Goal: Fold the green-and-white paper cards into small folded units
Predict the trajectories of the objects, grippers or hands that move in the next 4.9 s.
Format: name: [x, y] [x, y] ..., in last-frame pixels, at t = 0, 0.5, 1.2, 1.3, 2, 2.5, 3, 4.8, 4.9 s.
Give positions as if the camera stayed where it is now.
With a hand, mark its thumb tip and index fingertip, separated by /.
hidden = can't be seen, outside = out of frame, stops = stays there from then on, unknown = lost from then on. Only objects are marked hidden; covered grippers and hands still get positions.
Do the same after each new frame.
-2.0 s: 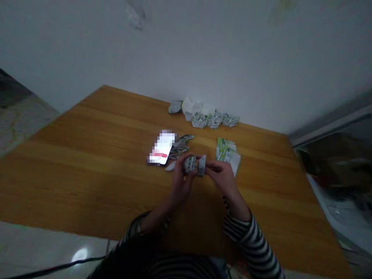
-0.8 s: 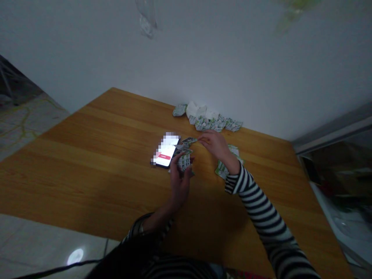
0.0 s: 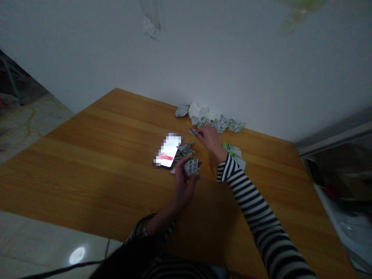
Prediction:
folded paper unit assembly: [191, 167] [200, 169] [204, 172] [204, 172] [206, 176] [207, 174] [207, 175] [215, 185] [215, 185]
small folded paper unit: [195, 133] [209, 170] [215, 176] [216, 177] [218, 178] [219, 180] [218, 180] [219, 186] [219, 186]
left hand: [198, 172]/[190, 159] [203, 176]/[199, 160] [207, 180]/[204, 163] [208, 181]/[204, 164] [209, 188]/[201, 165] [209, 185]/[206, 167] [211, 184]/[207, 167] [213, 184]/[218, 178] [213, 184]/[219, 179]
right hand: [198, 134]/[198, 135] [210, 174]/[209, 176] [211, 180]/[208, 177] [211, 180]/[208, 179] [214, 183]/[210, 188] [215, 186]/[220, 194] [218, 186]/[219, 193] [220, 191]/[213, 192] [221, 191]/[214, 193]

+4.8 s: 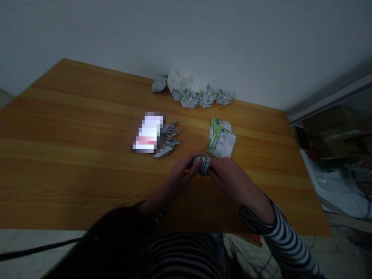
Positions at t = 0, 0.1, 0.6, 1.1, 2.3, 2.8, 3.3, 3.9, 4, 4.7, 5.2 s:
folded paper unit assembly: [202, 164] [202, 164] [202, 163] [202, 163] [189, 156] [217, 115] [218, 96] [213, 98] stops
small folded paper unit: [171, 126] [171, 126] [171, 126] [171, 126] [171, 126] [171, 126] [171, 126] [171, 126] [171, 126] [174, 123] [219, 134]
left hand: [200, 163]/[206, 157] [200, 164]/[206, 157] [202, 164]/[206, 158] [202, 166]/[205, 158] [193, 157]/[193, 153] [182, 148]/[178, 138] [178, 148]/[176, 140] [123, 150]/[121, 142] [119, 150]/[117, 143] [163, 156]/[164, 144] [171, 148]/[179, 137]
right hand: [209, 169]/[202, 171] [209, 169]/[203, 171] [209, 169]/[205, 172] [208, 169]/[203, 171] [196, 162]/[195, 165] [223, 116]/[221, 117] [221, 98]/[222, 98] [198, 96]/[196, 95] [181, 110]/[179, 108] [177, 122]/[176, 123] [212, 135]/[210, 129]

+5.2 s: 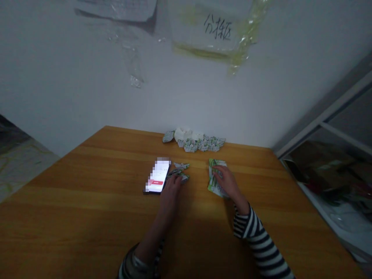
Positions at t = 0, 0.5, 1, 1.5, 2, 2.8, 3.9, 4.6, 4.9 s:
small folded paper unit: [218, 172] hidden hidden hidden hidden [190, 181] stops
green-and-white paper card: [219, 184] [219, 184] [220, 182] [220, 183] [208, 194] [201, 201] [211, 187] stops
left hand: [178, 188]/[185, 177] [197, 188]/[203, 180] [199, 189]/[205, 181] [199, 188]/[204, 180] [199, 182]/[205, 185] [200, 193]/[201, 190] [204, 186]/[206, 185] [203, 185]/[206, 185] [202, 185]/[205, 189]
right hand: [212, 173]/[210, 168] [213, 193]/[210, 182] [215, 194]/[211, 183] [216, 192]/[211, 181] [205, 207]/[199, 199] [210, 200]/[200, 201] [215, 188]/[215, 194] [214, 189]/[213, 189] [218, 186]/[220, 184]

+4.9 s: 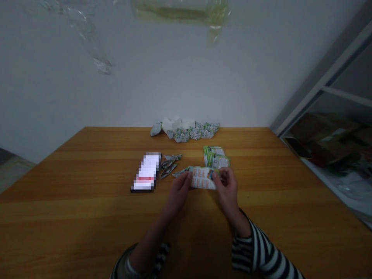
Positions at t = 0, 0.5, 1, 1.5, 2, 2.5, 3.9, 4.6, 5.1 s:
green-and-white paper card: [204, 178] [203, 192] [202, 186] [206, 179] [205, 182] [203, 173] [201, 175] [199, 175] [207, 188]
left hand: [194, 174]/[198, 179] [198, 180]/[197, 184] [200, 179]/[200, 186] [204, 185]/[203, 192] [198, 185]/[203, 180] [197, 178]/[198, 179] [195, 177]/[195, 169] [193, 175]/[193, 171] [205, 184]/[207, 184]
right hand: [213, 173]/[216, 171] [205, 181]/[210, 190] [207, 178]/[211, 188] [214, 174]/[214, 183] [211, 174]/[212, 160] [207, 179]/[210, 184] [207, 176]/[210, 186] [204, 177]/[208, 186] [205, 180]/[201, 181]

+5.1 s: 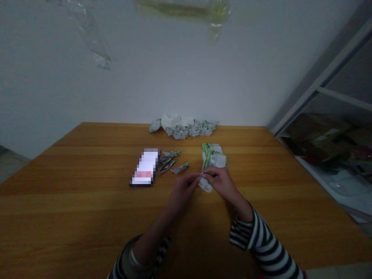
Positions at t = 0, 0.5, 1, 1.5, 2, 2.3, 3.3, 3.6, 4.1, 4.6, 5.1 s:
green-and-white paper card: [205, 182] [205, 179] [203, 182] [197, 179] [196, 176] [196, 174] [194, 188] [196, 181] [196, 178] stops
left hand: [203, 179]/[205, 179] [201, 178]/[198, 179] [201, 178]/[192, 174] [194, 174]/[194, 182] [191, 174]/[196, 172] [190, 171]/[193, 169] unknown
right hand: [203, 175]/[199, 176] [207, 172]/[204, 176] [204, 174]/[204, 180] [202, 172]/[204, 179] [204, 171]/[206, 180] [206, 171]/[206, 180] [199, 185]/[199, 186] [200, 177]/[204, 183] [202, 177]/[202, 177] [201, 174]/[202, 175] [209, 169]/[206, 171]

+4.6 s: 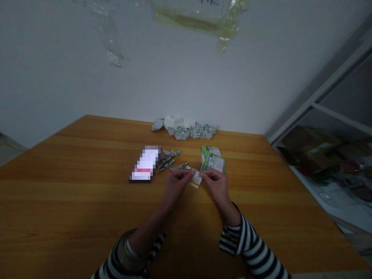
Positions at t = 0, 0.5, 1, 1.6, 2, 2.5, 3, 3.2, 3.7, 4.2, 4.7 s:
left hand: [195, 172]/[195, 173] [195, 173]/[195, 172] [199, 181]/[198, 184] [196, 175]/[196, 178] [195, 173]/[193, 171] [192, 170]/[192, 164] [193, 170]/[189, 164] [198, 178]/[197, 177] [193, 174]/[192, 177] [191, 168]/[194, 167] [193, 175]/[192, 169]
right hand: [200, 174]/[200, 175] [208, 169]/[204, 172] [204, 186]/[202, 190] [200, 179]/[198, 184] [199, 177]/[197, 182] [198, 176]/[196, 182] [197, 175]/[194, 185] [199, 179]/[199, 188] [195, 176]/[194, 180] [203, 179]/[195, 175] [194, 183]/[194, 180]

